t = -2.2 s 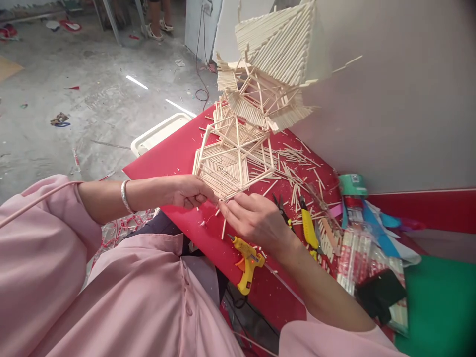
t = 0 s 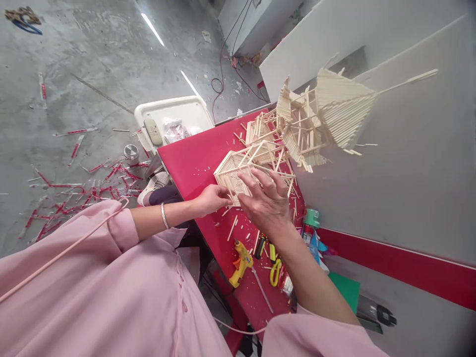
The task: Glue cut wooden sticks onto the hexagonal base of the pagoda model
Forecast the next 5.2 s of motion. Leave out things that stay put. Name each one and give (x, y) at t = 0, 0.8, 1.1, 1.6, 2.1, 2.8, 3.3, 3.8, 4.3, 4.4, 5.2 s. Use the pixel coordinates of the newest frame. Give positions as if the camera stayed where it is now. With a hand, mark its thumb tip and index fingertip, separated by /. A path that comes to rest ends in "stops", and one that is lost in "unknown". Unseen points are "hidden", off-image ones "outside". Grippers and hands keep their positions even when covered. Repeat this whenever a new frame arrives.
short cut wooden stick: (231, 199) (232, 200) (233, 202) (233, 202) hidden hidden hidden hidden hidden hidden (254, 232)
left hand: (234, 204)/(235, 200) (238, 206)/(239, 201) (238, 207)/(238, 202) (236, 204)/(234, 199) (219, 186)/(207, 193) (240, 192)/(233, 194) (243, 194)/(234, 198) unknown
right hand: (241, 194)/(241, 197) (237, 195)/(232, 190) (240, 197)/(238, 192) (244, 217)/(244, 212) (241, 230)/(239, 225) (234, 235)/(229, 230) (233, 242)/(230, 236) (230, 243)/(229, 237) (231, 243)/(228, 238) (233, 245)/(230, 239) (255, 239)/(250, 230)

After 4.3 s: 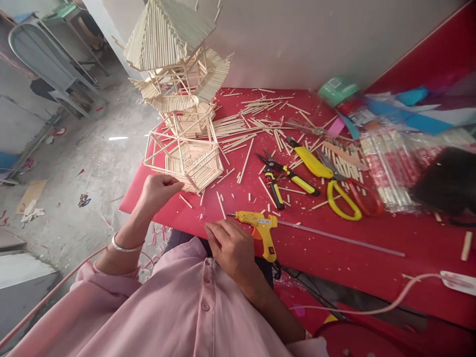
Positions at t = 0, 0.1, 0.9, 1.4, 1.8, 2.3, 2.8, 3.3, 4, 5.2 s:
black and yellow cutting pliers: (277, 173) (277, 173) (277, 173) (277, 173) (277, 173) (275, 177) (246, 210) (246, 216) (268, 225) (276, 190)
short cut wooden stick: hidden hidden (188, 210) (197, 217) (207, 207) (209, 205) (210, 205) (213, 207) (235, 213) (186, 187)
left hand: (183, 184)/(175, 192) (181, 184)/(175, 192) (190, 211)/(188, 218) (203, 225)/(202, 222) (209, 214)/(205, 212) (212, 208)/(208, 208) (213, 208)/(212, 208) (210, 210)/(218, 208) (240, 216)/(238, 216) (182, 184)/(173, 191)
right hand: (211, 229)/(206, 226) (212, 230)/(206, 227) (189, 216)/(189, 210) (202, 219)/(195, 215) (270, 196)/(301, 173) (288, 193)/(297, 178) (257, 225)/(256, 192) (259, 232)/(255, 200) (283, 240)/(283, 229) (192, 197)/(190, 196)

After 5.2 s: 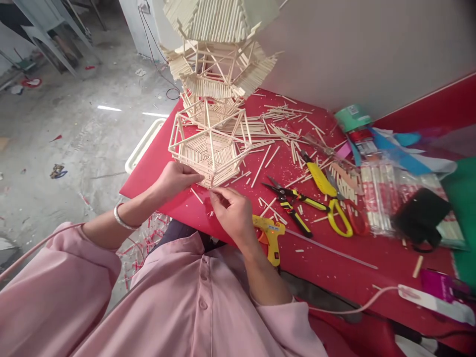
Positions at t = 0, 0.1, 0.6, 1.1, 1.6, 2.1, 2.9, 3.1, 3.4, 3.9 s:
right hand: (212, 194)/(208, 192) (210, 194)/(206, 191) (208, 188)/(204, 185) (205, 187)/(203, 183) (204, 185)/(203, 181) (205, 186)/(203, 181) (204, 186)/(203, 182) (213, 190)/(209, 185) (209, 192)/(206, 186) (208, 189)/(205, 184)

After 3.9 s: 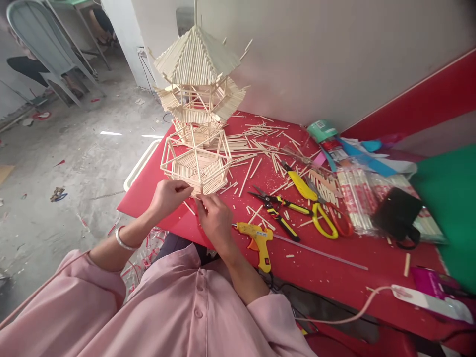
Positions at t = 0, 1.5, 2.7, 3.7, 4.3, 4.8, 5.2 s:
black and yellow cutting pliers: (274, 206) (260, 220) (259, 239) (273, 203) stops
short cut wooden stick: (194, 193) (217, 209) (230, 224) (196, 206) (190, 197) stops
left hand: (191, 189)/(185, 198) (220, 211)/(216, 214) (243, 227)/(239, 228) (197, 199)/(192, 203) (187, 197)/(191, 196) (185, 194)/(188, 193) (189, 191)/(183, 206)
right hand: (198, 199)/(196, 195) (271, 229)/(265, 201) (273, 250)/(266, 242) (200, 211)/(200, 205) (192, 200)/(188, 196) (195, 200)/(193, 193) (196, 199)/(193, 194)

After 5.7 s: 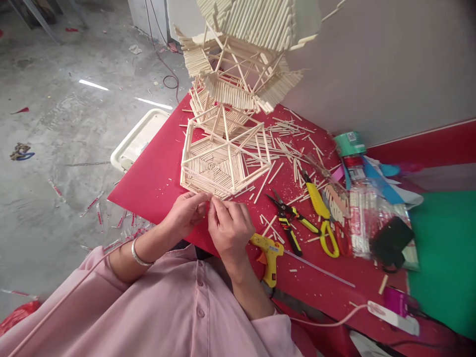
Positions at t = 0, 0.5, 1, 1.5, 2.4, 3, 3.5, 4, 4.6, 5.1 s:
short cut wooden stick: (210, 196) (211, 196) (212, 196) (212, 195) (222, 228) (221, 229) (215, 221) (213, 216) (212, 205) (214, 227)
left hand: (213, 194)/(200, 207) (212, 193)/(199, 204) (212, 194)/(201, 204) (213, 193)/(202, 205) (226, 226)/(211, 234) (225, 227)/(213, 231) (221, 219)/(206, 227) (218, 210)/(203, 223) (206, 196)/(196, 211) (218, 217)/(210, 224)
right hand: (215, 206)/(212, 197) (216, 204)/(213, 196) (218, 207)/(213, 197) (214, 202)/(214, 197) (224, 235)/(220, 228) (227, 235)/(220, 228) (241, 224)/(231, 230) (216, 220)/(213, 215) (215, 213)/(213, 205) (260, 256)/(263, 245)

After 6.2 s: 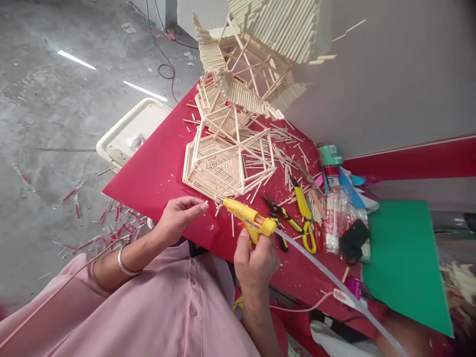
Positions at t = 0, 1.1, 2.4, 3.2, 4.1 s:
yellow hot glue gun: (251, 219) (235, 226) (239, 224) (243, 218) (251, 219)
right hand: (246, 231)/(251, 225) (234, 234)/(238, 218) (238, 235)/(242, 221) (240, 228)/(243, 215) (248, 228)/(249, 226)

